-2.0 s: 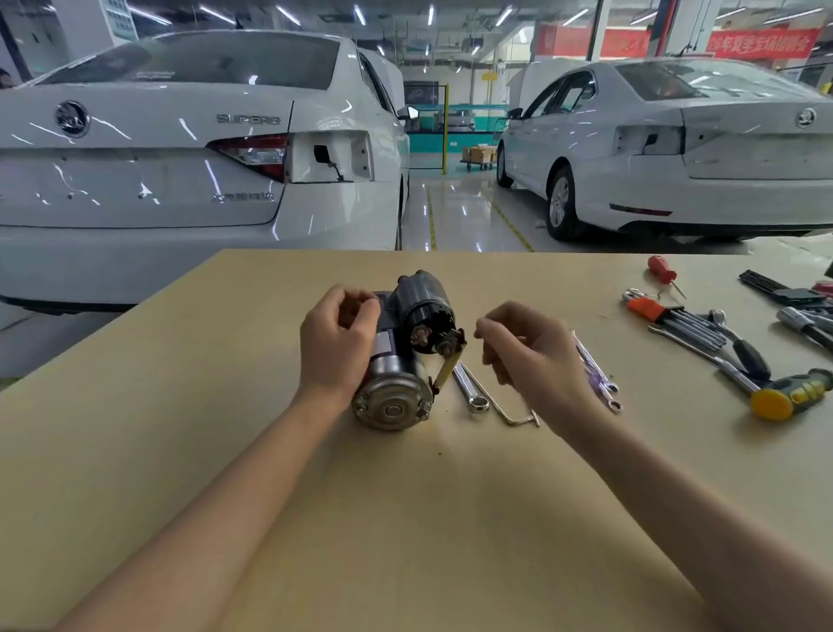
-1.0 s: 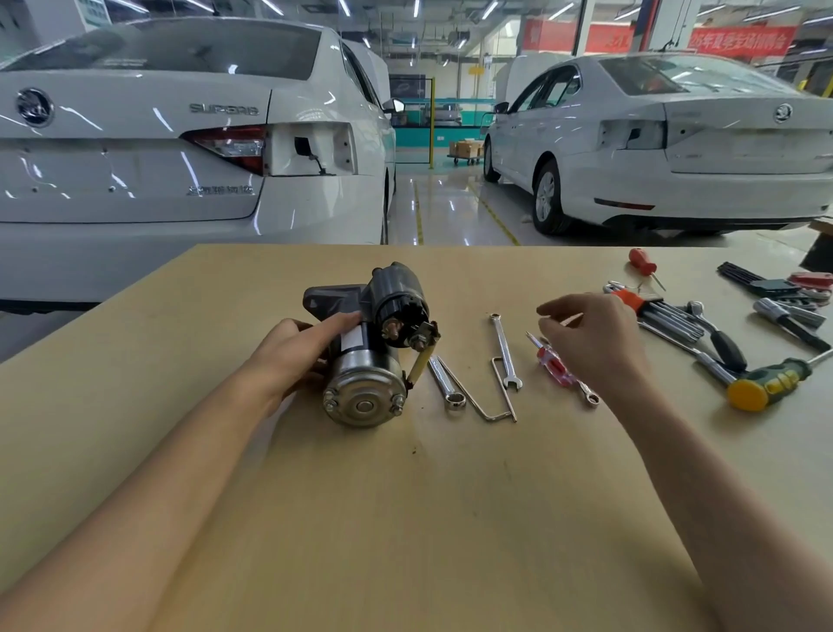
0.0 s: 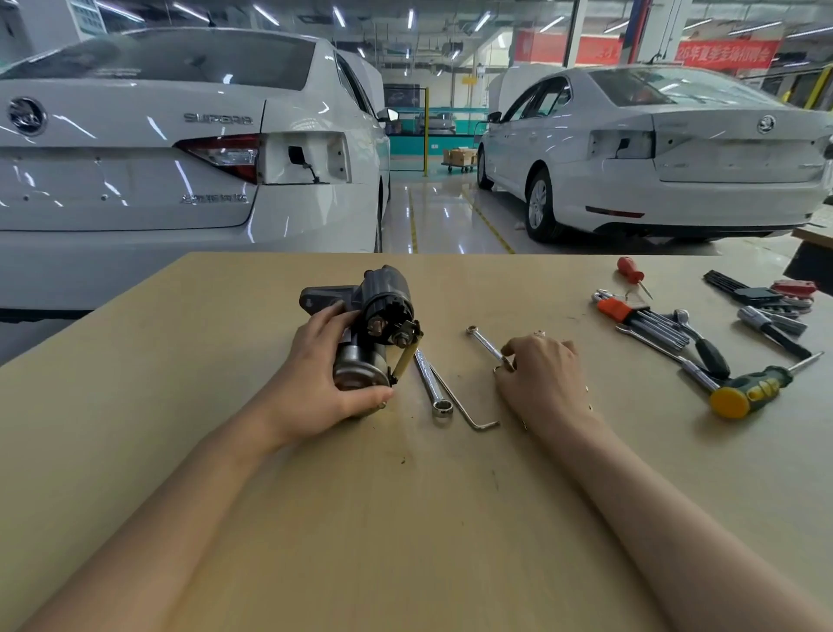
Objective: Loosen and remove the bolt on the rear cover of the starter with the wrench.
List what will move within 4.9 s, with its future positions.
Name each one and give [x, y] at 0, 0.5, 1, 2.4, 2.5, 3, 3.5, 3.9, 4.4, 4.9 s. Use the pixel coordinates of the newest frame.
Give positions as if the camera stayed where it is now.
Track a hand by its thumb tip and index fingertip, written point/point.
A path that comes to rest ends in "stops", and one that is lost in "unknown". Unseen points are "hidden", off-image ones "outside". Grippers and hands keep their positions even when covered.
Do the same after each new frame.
small combination wrench: [563, 385] [563, 385] [563, 385] [557, 379] [553, 369] [505, 310] [433, 334] [376, 309] [392, 309] [383, 309]
large combination wrench: [429, 381] [431, 380] [466, 349] [457, 365] stops
screwdriver with clear red handle: [547, 374] [547, 374] [547, 374] [524, 380] stops
left hand: [388, 390]/[360, 304] [393, 385]/[358, 304] [395, 391]/[358, 306] [371, 416]/[359, 307] [374, 415]/[359, 308] [389, 410]/[364, 311] [392, 407]/[363, 313] [402, 387]/[376, 351] [379, 317]/[328, 298] [360, 288]/[366, 299]
right hand: [517, 362]/[510, 354] [409, 408]/[399, 362] [448, 387]/[455, 351] [551, 369]/[573, 379] [548, 367]/[568, 381] [514, 324]/[510, 328] [397, 352]/[406, 360] [361, 326]/[359, 333] [384, 325]/[384, 326] [366, 326]/[363, 326]

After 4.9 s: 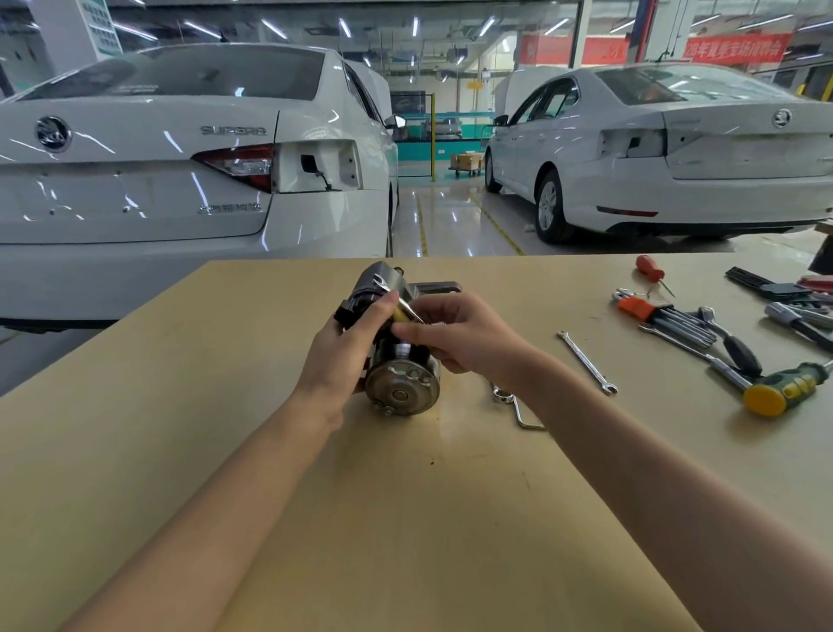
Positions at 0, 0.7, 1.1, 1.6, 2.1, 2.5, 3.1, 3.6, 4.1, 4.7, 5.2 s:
starter motor: [397, 341] [419, 344] [420, 343] [420, 342] [419, 345] [419, 347] [418, 346] [418, 346] [417, 347] [416, 345] [407, 330]
small combination wrench: [410, 311] [437, 331] [489, 325] [610, 264] [534, 295] [499, 370] [501, 375] [499, 370] [502, 365] [492, 350] [349, 380]
left hand: [386, 291]/[390, 302] [378, 326]/[392, 331] [367, 344]/[379, 350] [383, 355]/[377, 367] [371, 350]/[370, 367] [384, 375]/[400, 304] [440, 404]/[421, 337] [447, 407]/[420, 343] [451, 405]/[424, 339] [436, 414]/[421, 340] [425, 410]/[406, 363]
right hand: [393, 329]/[390, 329] [404, 350]/[415, 352] [486, 334]/[470, 332] [605, 276]/[598, 269] [552, 306]/[539, 301] [499, 374]/[490, 369] [502, 377]/[499, 375] [497, 372]/[503, 368] [487, 369]/[488, 361] [482, 355]/[489, 347] [363, 379]/[333, 375]

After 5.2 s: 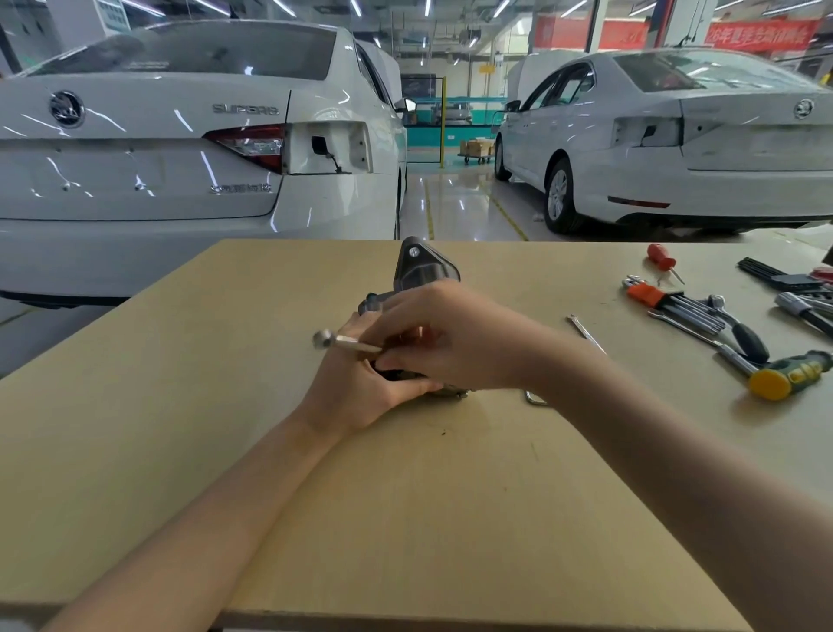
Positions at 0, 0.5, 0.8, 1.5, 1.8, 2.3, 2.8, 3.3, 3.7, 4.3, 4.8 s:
small combination wrench: [371, 348] [516, 333] [511, 335] [511, 334] [430, 309] [511, 311] [508, 343] [509, 336] [485, 302] [506, 299] [508, 334]
left hand: [438, 383]/[421, 338] [441, 376]/[440, 309] [440, 378]/[438, 309] [455, 366]/[442, 311] [448, 377]/[441, 328] [448, 379]/[439, 307] stops
right hand: [381, 349]/[353, 345] [512, 326]/[510, 326] [502, 331]/[507, 330] [495, 333]/[513, 335] [426, 316]/[425, 307] [492, 306]/[496, 293] [495, 335]/[498, 331] [491, 329]/[502, 333] [461, 307]/[477, 301] [489, 294]/[488, 295] [495, 327]/[502, 326]

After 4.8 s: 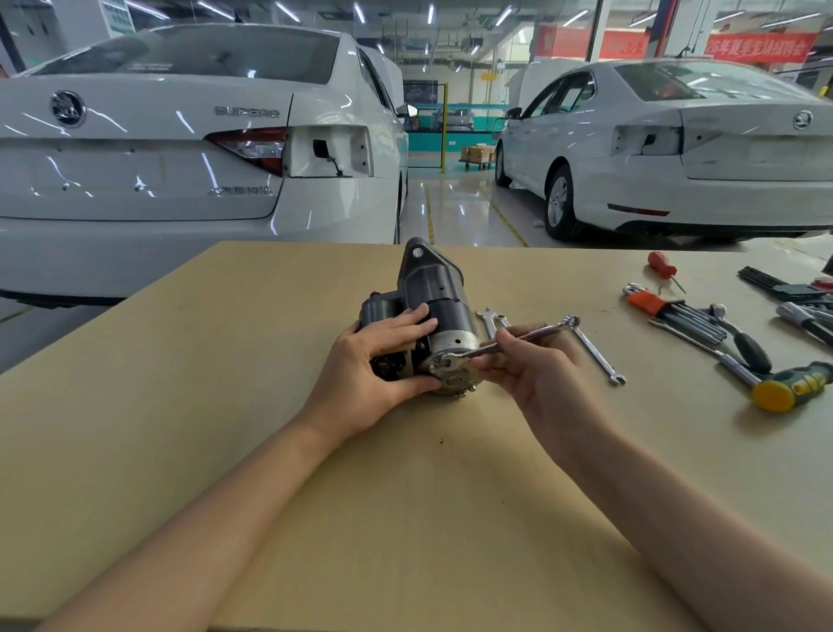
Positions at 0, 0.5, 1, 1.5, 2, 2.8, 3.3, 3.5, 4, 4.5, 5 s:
starter motor: [429, 322] [429, 321] [426, 302] [429, 320] [429, 321] [430, 320] [427, 321] [426, 300] [430, 322] stops
small combination wrench: [508, 341] [509, 339] [362, 359] [515, 351] [510, 360] [501, 374] [470, 311] [366, 354] [509, 363] [502, 368] [496, 377]
left hand: [440, 386]/[432, 312] [441, 386]/[433, 311] [418, 377]/[423, 349] [436, 385]/[430, 312] [435, 385]/[433, 311] [435, 384]/[433, 311] [437, 385]/[436, 315] [426, 381]/[432, 356] [435, 384]/[431, 308] [439, 383]/[434, 308] [444, 384]/[436, 311]
right hand: [494, 334]/[501, 332] [494, 334]/[505, 335] [378, 356]/[372, 355] [493, 344]/[495, 347] [487, 357]/[495, 350] [483, 374]/[486, 366] [451, 316]/[463, 306] [393, 352]/[384, 354] [494, 359]/[501, 353] [482, 365]/[489, 352] [474, 376]/[485, 364]

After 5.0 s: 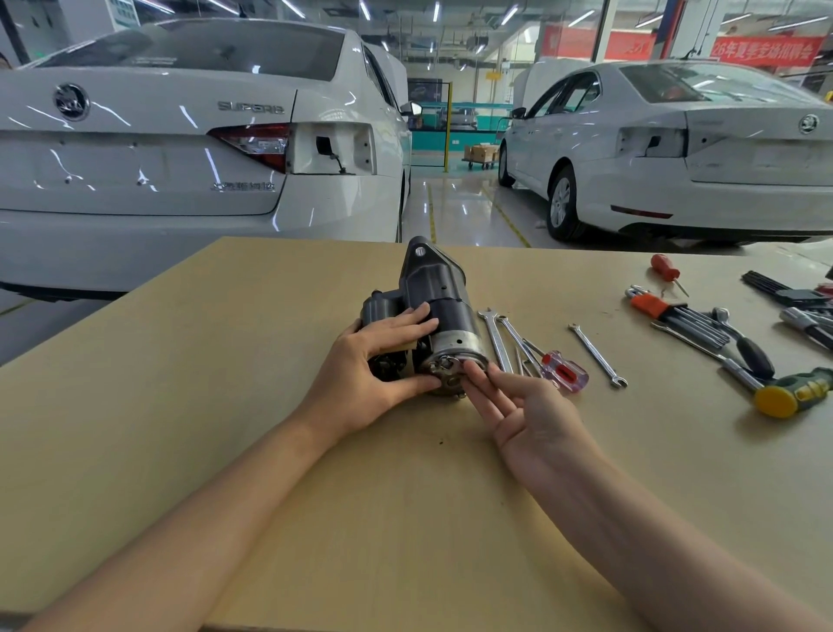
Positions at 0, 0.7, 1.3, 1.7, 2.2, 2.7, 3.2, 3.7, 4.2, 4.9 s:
small combination wrench: [497, 378] [513, 348] [390, 325] [518, 348] [509, 335] [469, 309] [450, 304] [511, 360] [488, 314] [524, 348]
left hand: [445, 384]/[438, 310] [456, 376]/[440, 319] [435, 386]/[423, 300] [440, 391]/[426, 302] stops
right hand: [475, 377]/[486, 364] [488, 346]/[490, 348] [412, 333]/[392, 332] [498, 344]/[499, 334] [487, 335]/[500, 330] [448, 322]/[449, 309] [440, 327]/[431, 321] [488, 357]/[498, 352] [459, 331]/[465, 322] [495, 346]/[508, 339]

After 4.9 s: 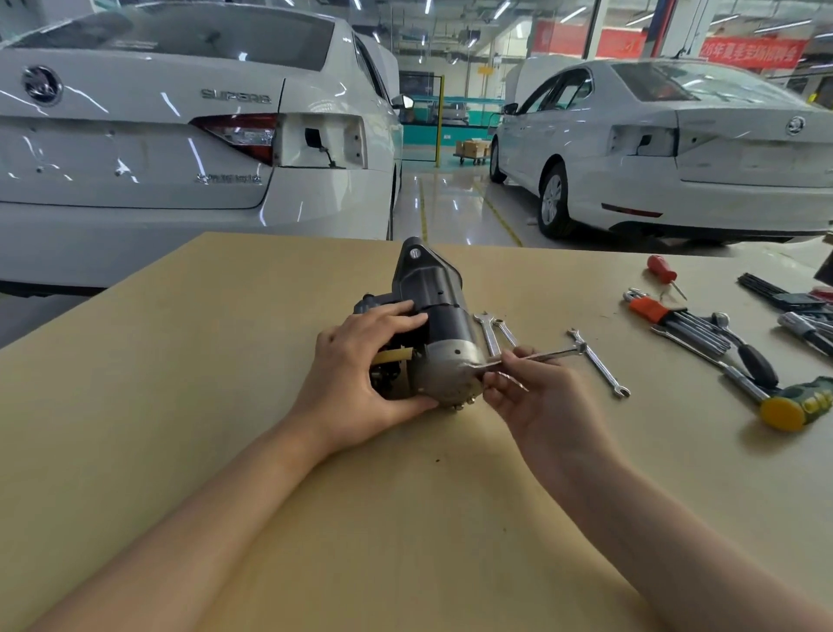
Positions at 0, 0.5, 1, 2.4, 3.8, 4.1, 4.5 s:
small combination wrench: [526, 358] [514, 368] [512, 370] [510, 369] [520, 369] [523, 357] [522, 352]
left hand: [442, 401]/[427, 311] [441, 403]/[427, 314] [462, 393]/[430, 313] [448, 385]/[428, 309] stops
right hand: [495, 356]/[509, 350] [483, 366]/[494, 360] [485, 366]/[496, 359] stops

